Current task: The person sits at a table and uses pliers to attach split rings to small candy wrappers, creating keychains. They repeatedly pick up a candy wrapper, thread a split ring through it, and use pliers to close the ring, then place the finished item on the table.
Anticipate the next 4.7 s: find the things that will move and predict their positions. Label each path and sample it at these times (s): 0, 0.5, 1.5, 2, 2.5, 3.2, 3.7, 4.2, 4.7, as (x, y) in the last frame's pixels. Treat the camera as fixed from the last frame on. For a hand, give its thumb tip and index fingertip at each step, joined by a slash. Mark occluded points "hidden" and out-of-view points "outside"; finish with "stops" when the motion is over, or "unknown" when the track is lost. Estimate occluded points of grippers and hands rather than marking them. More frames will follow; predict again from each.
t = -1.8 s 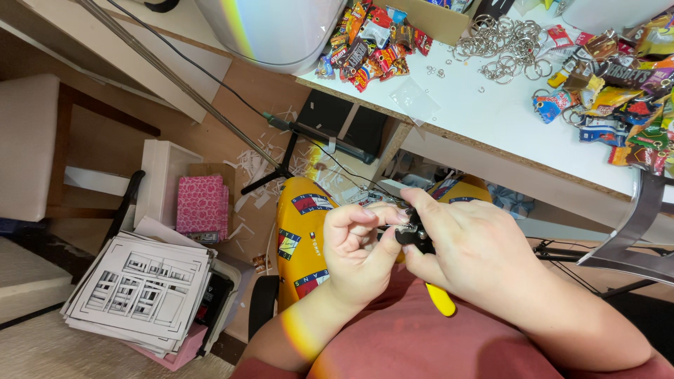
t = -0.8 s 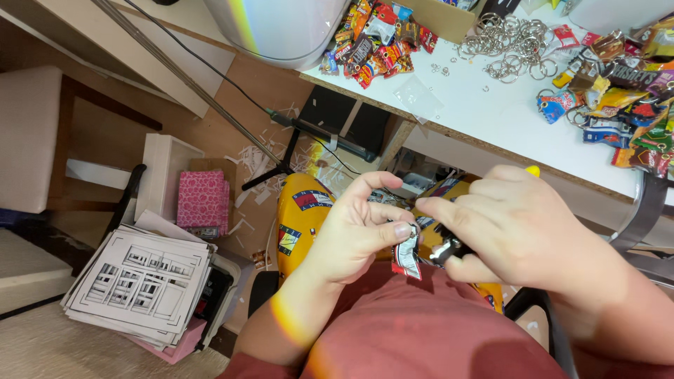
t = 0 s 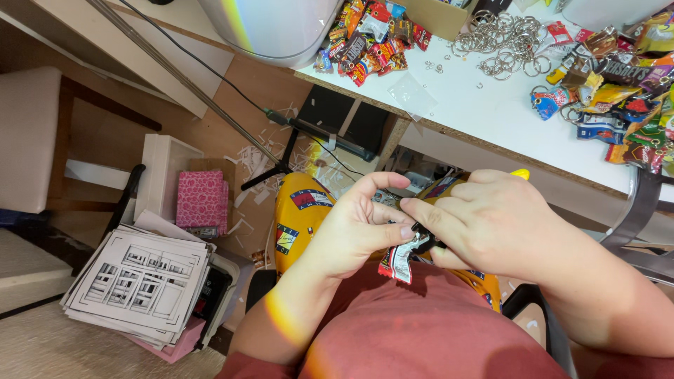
black pliers with yellow handles: (427, 240) (439, 235) (421, 239) (419, 239) (421, 239) (420, 238) (422, 239) (421, 237) (418, 226)
black, white and red candy wrapper keychain: (398, 261) (406, 213) hidden hidden hidden hidden hidden hidden hidden
left hand: (411, 232)/(407, 187) (391, 208)/(357, 187) (393, 229)/(369, 215) (396, 228)/(368, 210) (394, 231)/(367, 222) (395, 229)/(363, 220) (394, 233)/(365, 224) (392, 228)/(364, 215) (390, 214)/(361, 199)
right hand: (425, 240)/(407, 205) (422, 239)/(424, 184) (412, 245)/(412, 191) (412, 239)/(412, 190) (413, 237)/(416, 192) (414, 239)/(415, 192) (419, 246)/(416, 196) (418, 245)/(414, 195) (413, 235)/(407, 187)

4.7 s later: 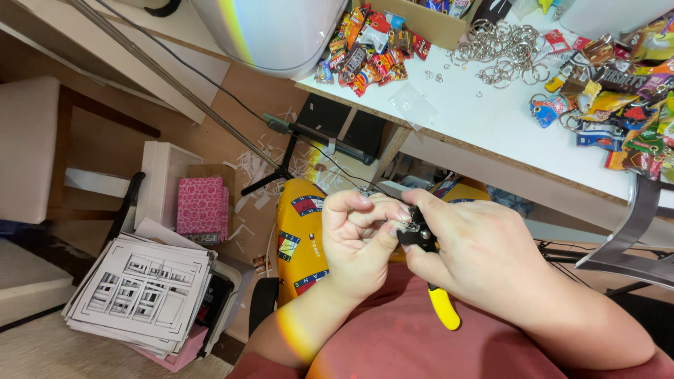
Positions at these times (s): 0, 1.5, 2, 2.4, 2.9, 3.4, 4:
black pliers with yellow handles: (421, 236) (403, 208) (402, 211) (419, 207) (423, 191) (401, 193) (393, 190)
black, white and red candy wrapper keychain: hidden hidden (383, 178) (378, 167) (395, 169) hidden hidden
left hand: (394, 226)/(365, 211) (385, 199)/(357, 177) (366, 176)/(335, 161) (351, 174)/(320, 168) (383, 181)/(333, 174) (384, 185)/(341, 182) (379, 186)/(339, 185)
right hand: (417, 245)/(410, 198) (400, 219)/(397, 166) (418, 227)/(399, 184) (397, 215)/(374, 204) (424, 206)/(426, 173) (406, 211)/(408, 176) (404, 209)/(400, 177)

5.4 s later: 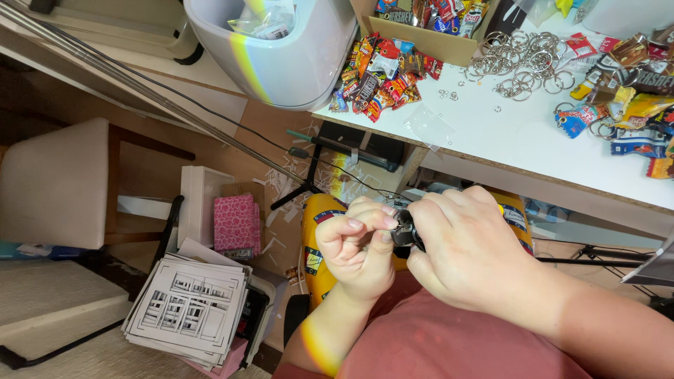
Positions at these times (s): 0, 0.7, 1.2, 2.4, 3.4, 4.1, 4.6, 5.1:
black pliers with yellow handles: (408, 231) (402, 224) (490, 242) (476, 255) (511, 281) (521, 277) (626, 233) outside
black, white and red candy wrapper keychain: hidden hidden (401, 209) (436, 260) (444, 243) (445, 220) (590, 176) outside
left hand: (384, 234)/(358, 232) (381, 226)/(356, 225) (384, 196)/(362, 187) (429, 246)/(428, 211) (458, 255)/(450, 207) (446, 231)/(436, 212) (456, 237)/(454, 220) (444, 229)/(446, 218)
right hand: (420, 246)/(429, 234) (417, 240)/(429, 230) (484, 195)/(440, 222) (455, 207)/(444, 208) (480, 229)/(471, 237) (493, 227)/(495, 238) (607, 166)/(597, 166) outside

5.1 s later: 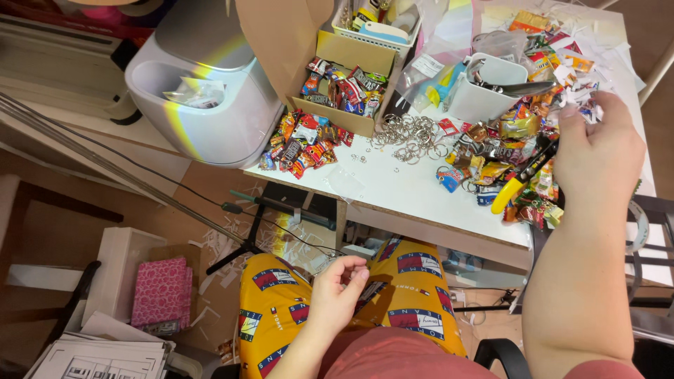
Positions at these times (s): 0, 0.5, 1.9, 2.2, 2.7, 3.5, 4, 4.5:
black pliers with yellow handles: (539, 160) (417, 224) (411, 197) stops
brown Hershey's candy wrapper: hidden hidden hidden hidden hidden hidden (355, 81) (352, 218)
left hand: (364, 273)/(366, 263) (410, 289)/(408, 270) (390, 259)/(389, 244) (380, 255)/(381, 241) (377, 252)/(377, 238) (366, 256)/(367, 241) (363, 250)/(363, 236) (340, 219)/(351, 192)
right hand: (575, 111)/(589, 100) (399, 225)/(404, 198) (349, 119)/(342, 110) (352, 98)/(336, 105) (353, 101)/(343, 113) (354, 102)/(332, 118) (378, 90)/(368, 96) (387, 227)/(373, 236)

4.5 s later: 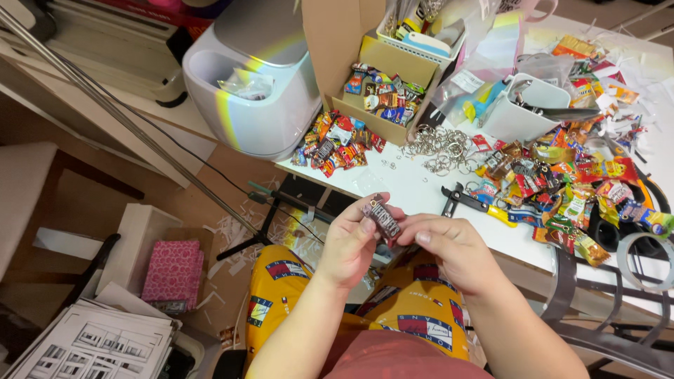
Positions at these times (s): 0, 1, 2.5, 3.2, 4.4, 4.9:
brown Hershey's candy wrapper: (382, 220) (379, 237) (390, 232) (386, 233) stops
silver split ring with chain: hidden hidden hidden hidden (407, 223) (401, 240)
left hand: (371, 220)/(382, 195) (375, 239)/(377, 222) (401, 251)/(404, 246) (397, 249)/(403, 248) (394, 245)/(400, 236) (393, 244)/(400, 241)
right hand: (418, 234)/(401, 240) (394, 260)/(392, 264) (404, 241)/(396, 236) (432, 187)/(431, 183) (416, 224)/(408, 217) (407, 240)/(402, 233)

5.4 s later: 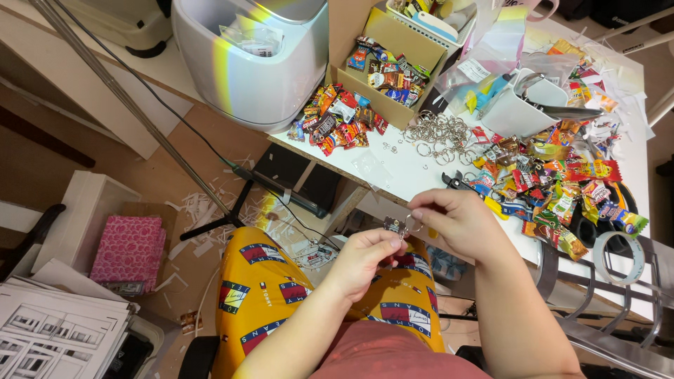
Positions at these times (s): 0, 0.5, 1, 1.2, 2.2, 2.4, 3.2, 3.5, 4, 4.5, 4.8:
brown Hershey's candy wrapper: (394, 226) (379, 220) (377, 217) (381, 218) (388, 233) (388, 234) (380, 230) (383, 236) (378, 251) (379, 257) (380, 257)
silver split ring with chain: (413, 223) (389, 231) (389, 229) (389, 228) hidden hidden (407, 234) (409, 235) (422, 264) (426, 266) (426, 268)
small silver jump ring: (424, 166) hidden hidden hidden hidden hidden hidden hidden (399, 248) (400, 254) (400, 255)
left hand: (401, 241)/(405, 243) (391, 242)/(391, 245) (383, 232)/(390, 241) (386, 238)/(388, 248) (393, 248)/(396, 258) (394, 247)/(395, 256) (382, 237)/(381, 212) (387, 234)/(394, 222) (388, 254)/(390, 236) (393, 257)/(396, 242) (394, 259)/(399, 244)
right hand: (418, 212)/(411, 206) (430, 166)/(425, 162) (400, 238)/(397, 239) (399, 238)/(395, 241) (401, 251)/(396, 252) (401, 250)/(395, 251) (416, 233)/(415, 234) (410, 232)/(410, 229) (409, 251)/(404, 245) (409, 255)/(405, 249) (407, 257)/(404, 251)

